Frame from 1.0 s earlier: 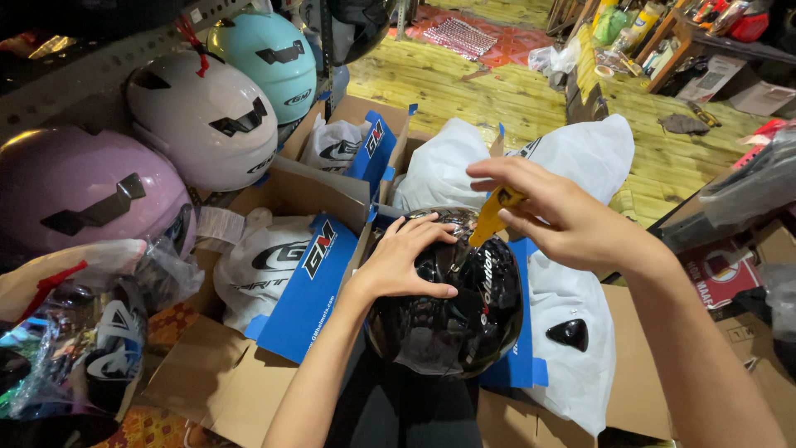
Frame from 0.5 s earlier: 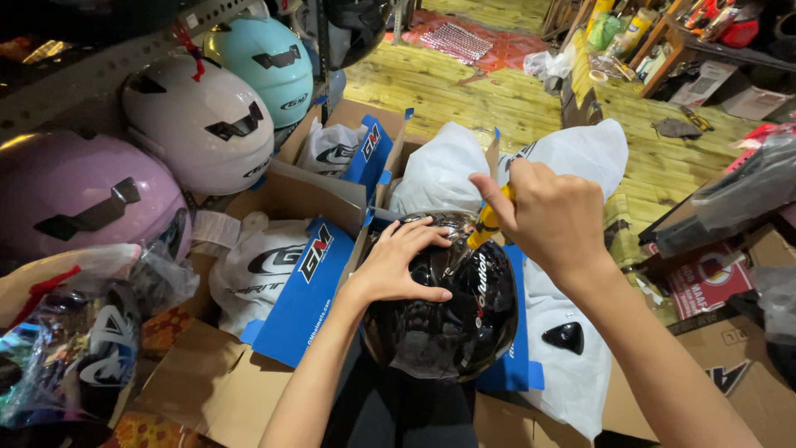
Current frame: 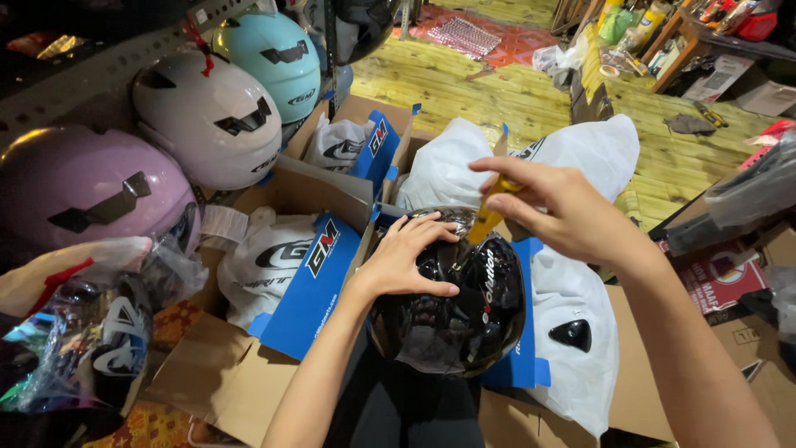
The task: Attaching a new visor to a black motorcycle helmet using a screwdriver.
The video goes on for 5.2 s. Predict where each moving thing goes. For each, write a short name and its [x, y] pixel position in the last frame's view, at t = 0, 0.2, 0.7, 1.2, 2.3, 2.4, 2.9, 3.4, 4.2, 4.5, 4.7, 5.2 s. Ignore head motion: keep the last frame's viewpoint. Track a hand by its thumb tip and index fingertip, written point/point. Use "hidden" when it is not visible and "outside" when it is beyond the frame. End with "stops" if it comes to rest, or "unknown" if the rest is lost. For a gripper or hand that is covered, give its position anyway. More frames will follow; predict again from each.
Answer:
yellow-handled screwdriver: [489, 214] [497, 217] [493, 218] [494, 215] [494, 221] [495, 220] [493, 223] [495, 218] [490, 217] [486, 213] [495, 211] [531, 216]
right hand: [493, 207]/[478, 175] [488, 191]/[532, 200] [492, 214]/[491, 190] [512, 201]/[481, 169] [474, 198]/[540, 209] [490, 186]/[527, 195] [481, 207]/[529, 201] [491, 203]/[514, 199] [478, 211]/[506, 195] [487, 213]/[488, 182] [494, 207]/[507, 180] [545, 199]/[567, 162]

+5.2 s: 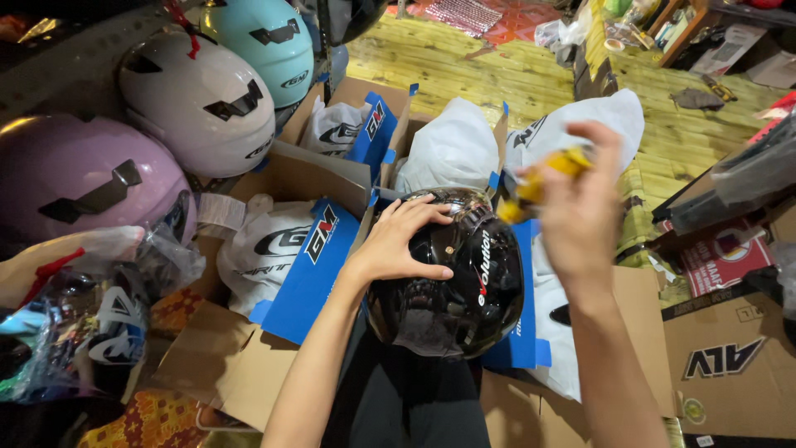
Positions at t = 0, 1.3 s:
yellow-handled screwdriver: [529, 193] [550, 323]
left hand: [454, 285]/[452, 232] [396, 262]/[398, 242]
right hand: [543, 174]/[567, 135] [516, 297]/[540, 267]

